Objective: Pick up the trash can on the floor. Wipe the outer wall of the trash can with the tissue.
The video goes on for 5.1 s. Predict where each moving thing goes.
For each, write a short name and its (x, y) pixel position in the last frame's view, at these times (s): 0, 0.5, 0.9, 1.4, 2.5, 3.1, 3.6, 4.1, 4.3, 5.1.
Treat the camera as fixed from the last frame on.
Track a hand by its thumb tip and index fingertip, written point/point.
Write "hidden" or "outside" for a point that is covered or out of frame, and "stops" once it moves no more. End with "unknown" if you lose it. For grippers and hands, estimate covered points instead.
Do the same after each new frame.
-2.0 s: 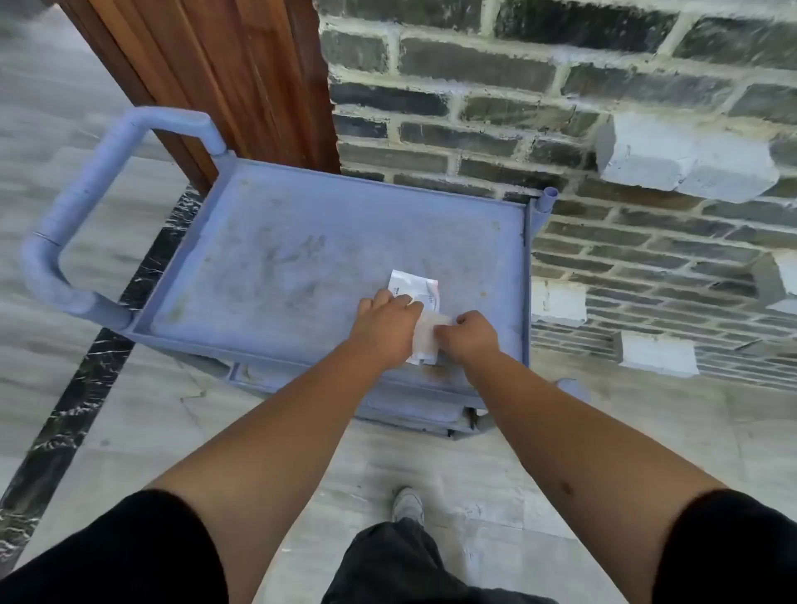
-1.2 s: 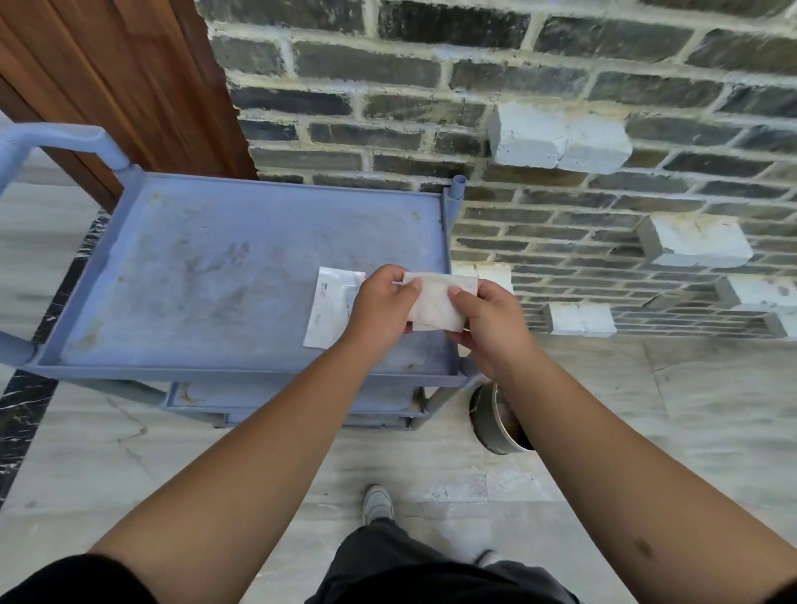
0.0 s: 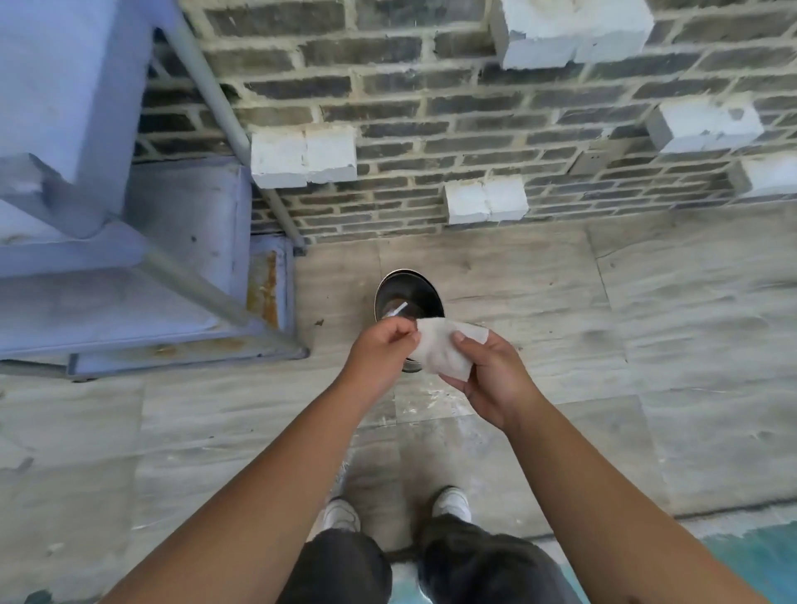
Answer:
white tissue: (445, 346) (453, 305) (451, 294) (448, 297) (406, 344) (389, 363) (383, 400) (398, 343) (388, 354) (391, 410)
black trash can with silver rim: (407, 311) (407, 311) (400, 325) (404, 356) (384, 349) (382, 346) (384, 345) (395, 344) stops
left hand: (416, 337)/(421, 339) (434, 368)/(426, 355) (414, 360)/(405, 361) (386, 345)/(387, 344) (365, 321)/(351, 323) (371, 324)/(343, 313) (371, 323)/(343, 313) (381, 328)/(375, 307) (385, 322)/(381, 302) (380, 326)/(376, 304)
right hand: (452, 338)/(443, 330) (461, 306)/(455, 298) (458, 297)/(455, 288) (455, 298)/(452, 289) (411, 343)/(401, 339) (396, 379)/(383, 368) (386, 389)/(382, 396) (399, 339)/(401, 338) (395, 360)/(382, 352) (390, 406)/(384, 409)

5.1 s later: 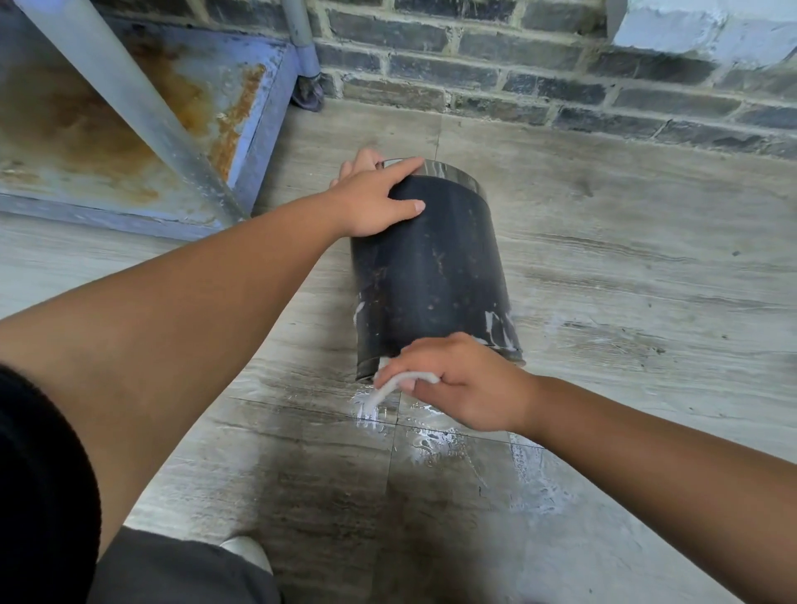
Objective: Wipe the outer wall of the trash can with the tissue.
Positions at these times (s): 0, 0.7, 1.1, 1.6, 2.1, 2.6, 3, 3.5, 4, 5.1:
white tissue: (398, 385) (432, 267) (377, 319) (359, 393) (441, 283) (381, 358) (381, 358) (333, 350) (364, 359) (366, 361)
black trash can with silver rim: (430, 268) (398, 275) (398, 273) (396, 272) (391, 272) (395, 271) (400, 270) (396, 269) (396, 273) (381, 267)
left hand: (420, 202)/(421, 162) (407, 241)/(382, 173) (413, 252)/(407, 190) (420, 258)/(434, 217) (403, 251)/(421, 218) (407, 251)/(424, 220) (422, 260)/(440, 221) (413, 262)/(425, 214) (408, 266)/(423, 214) (373, 248)/(372, 206)
right hand: (399, 372)/(380, 377) (431, 287)/(422, 259) (385, 345)/(366, 317) (362, 389)/(342, 382) (439, 308)/(433, 276) (389, 388)/(369, 356) (392, 344)/(364, 346) (333, 360)/(326, 345) (376, 332)/(353, 331) (370, 384)/(353, 364)

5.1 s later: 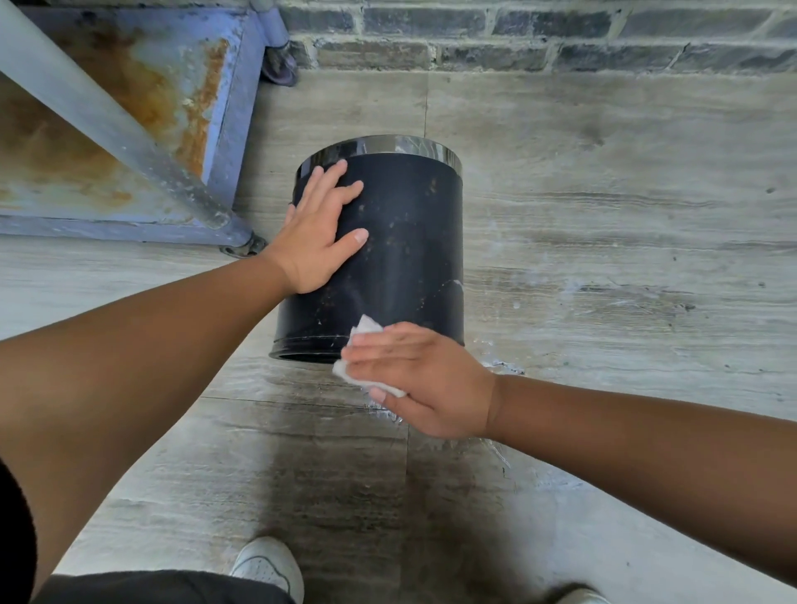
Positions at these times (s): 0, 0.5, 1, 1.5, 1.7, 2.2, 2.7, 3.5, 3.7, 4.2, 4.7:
white tissue: (365, 355) (518, 265) (398, 301) (414, 268) (395, 267) (307, 443) (469, 292) (470, 254) (454, 254) (376, 251) (339, 345)
black trash can with silver rim: (374, 249) (382, 254) (360, 248) (365, 251) (371, 253) (374, 254) (371, 253) (389, 240) (371, 240) (350, 238) (351, 237)
left hand: (362, 230)/(356, 183) (420, 231)/(375, 168) (365, 225)/(321, 165) (385, 232)/(340, 169) (386, 218)/(357, 168) (388, 216)/(361, 168) (375, 218)/(318, 181) (364, 196)/(361, 148) (407, 234)/(428, 191) (361, 203)/(397, 185) (362, 212)/(388, 185)
right hand: (371, 380)/(351, 359) (506, 263)/(487, 250) (393, 337)/(376, 298) (427, 243)/(395, 246) (398, 290)/(380, 267) (312, 411)/(306, 419) (476, 271)/(448, 281) (486, 216)/(453, 228) (474, 220)/(435, 239) (384, 287)/(371, 248) (364, 354)/(331, 334)

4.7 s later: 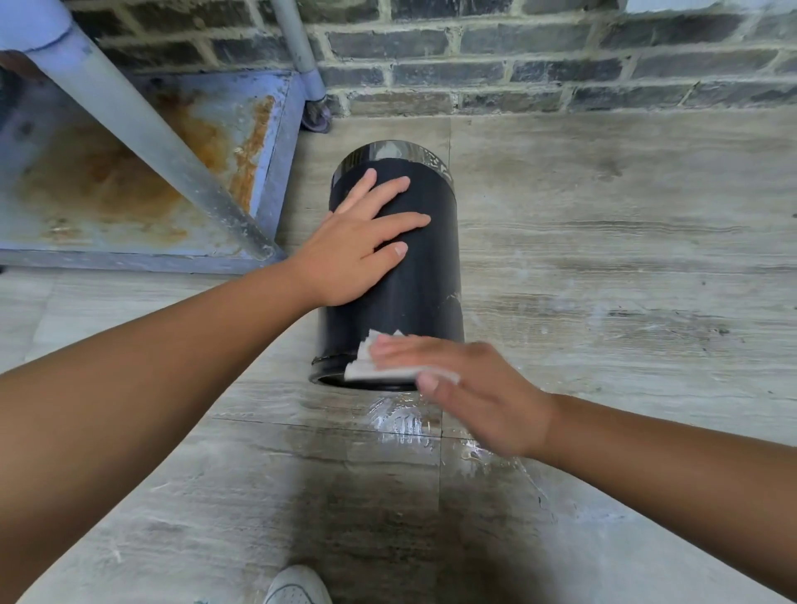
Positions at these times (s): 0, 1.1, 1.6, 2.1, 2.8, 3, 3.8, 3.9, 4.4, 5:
white tissue: (386, 362) (425, 265) (385, 359) (433, 285) (403, 376) (415, 385) (448, 407) (452, 412) (501, 394) (531, 280)
black trash can with silver rim: (391, 264) (402, 264) (402, 262) (388, 268) (392, 277) (388, 280) (368, 281) (368, 280) (380, 286) (379, 277)
left hand: (402, 242)/(425, 217) (394, 226)/(387, 186) (390, 237)/(379, 187) (381, 239)/(349, 187) (373, 250)/(349, 200) (373, 254)/(347, 207) (345, 247)/(316, 234) (344, 245)/(315, 223) (460, 214)/(427, 204) (405, 101)/(361, 151)
right hand: (410, 371)/(378, 353) (428, 294)/(415, 258) (403, 384)/(372, 368) (435, 309)/(416, 277) (417, 407)/(389, 377) (431, 415)/(403, 380) (456, 418)/(437, 394) (457, 416)/(446, 407) (507, 360)/(487, 373) (529, 265)/(524, 255)

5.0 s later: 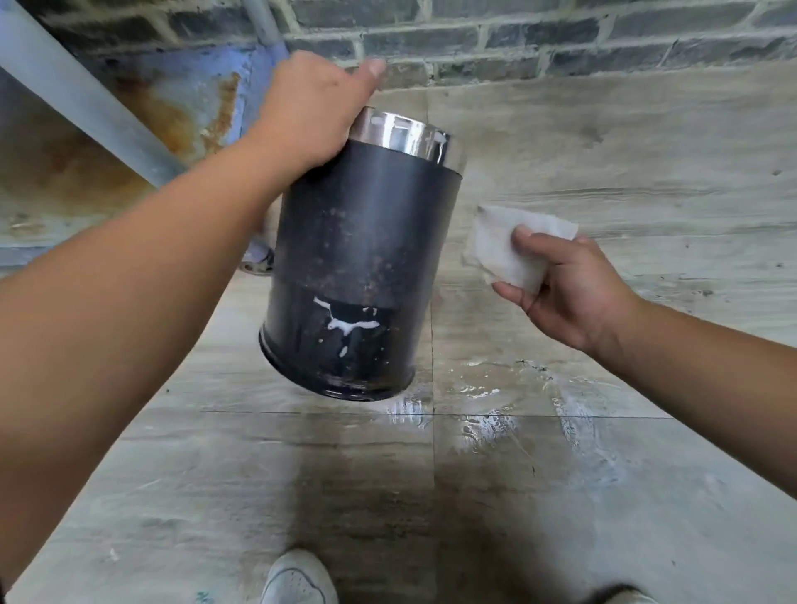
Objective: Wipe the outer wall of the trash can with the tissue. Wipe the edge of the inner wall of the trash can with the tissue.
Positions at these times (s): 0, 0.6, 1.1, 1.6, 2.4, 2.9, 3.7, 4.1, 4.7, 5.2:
white tissue: (514, 247) (411, 201) (415, 254) (408, 290) (448, 282) (441, 356) (510, 368) (514, 336) (550, 255) (579, 187)
black trash can with silver rim: (357, 253) (367, 211) (366, 272) (357, 267) (357, 266) (357, 266) (372, 269) (382, 281) (434, 146) (453, 165)
left hand: (372, 60)/(328, 117) (398, 136)/(367, 70) (412, 187)/(400, 149) (365, 235)/(357, 181) (353, 234)/(344, 181) (360, 235)/(352, 181) (381, 217)/(372, 176) (376, 209)/(348, 194) (415, 197)/(399, 182) (461, 205)/(437, 206)
right hand: (511, 231)/(506, 221) (414, 231)/(402, 191) (418, 275)/(409, 237) (420, 317)/(404, 278) (440, 285)/(423, 281) (462, 367)/(423, 336) (507, 371)/(500, 383) (511, 343)/(500, 350) (532, 258)/(529, 242) (577, 183)/(566, 171)

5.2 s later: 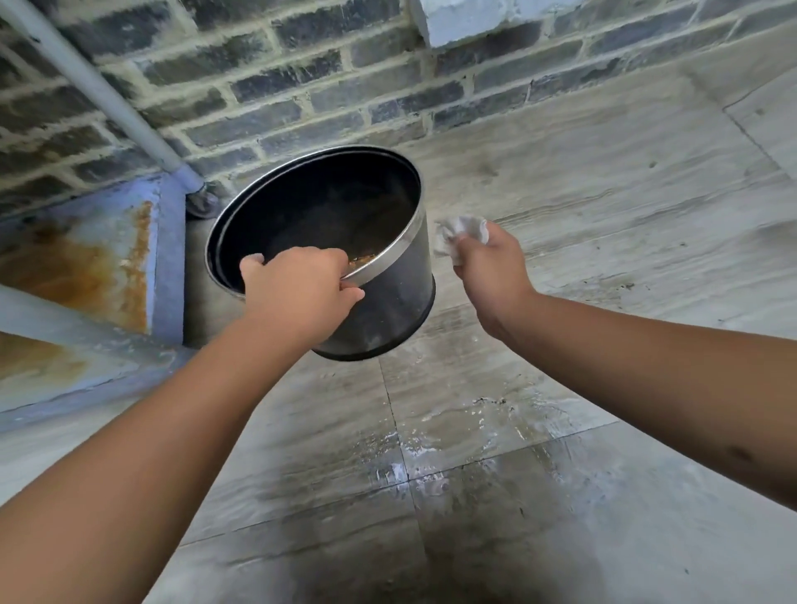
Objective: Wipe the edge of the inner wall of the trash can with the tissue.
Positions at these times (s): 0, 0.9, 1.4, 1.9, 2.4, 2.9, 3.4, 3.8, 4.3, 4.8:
white tissue: (460, 234) (405, 244) (372, 269) (308, 304) (237, 315) (187, 219) (248, 301) (281, 299) (451, 201) (428, 199)
black trash can with silver rim: (334, 249) (335, 246) (318, 254) (314, 258) (298, 257) (307, 249) (304, 245) (309, 245) (314, 240) (333, 263)
left hand: (354, 280)/(329, 290) (423, 257)/(412, 204) (344, 297)/(345, 285) (256, 310)/(259, 314) (280, 295)/(285, 284) (188, 228)/(232, 230) (327, 316)/(282, 280) (293, 341)/(296, 299) (391, 245)/(389, 219) (387, 308)/(386, 308)
right hand: (455, 233)/(445, 223) (379, 262)/(413, 216) (375, 304)/(393, 246) (336, 288)/(346, 263) (289, 306)/(315, 299) (294, 293)/(299, 290) (291, 303)/(277, 273) (300, 289)/(304, 282) (457, 199)/(469, 200) (430, 232)/(422, 211)

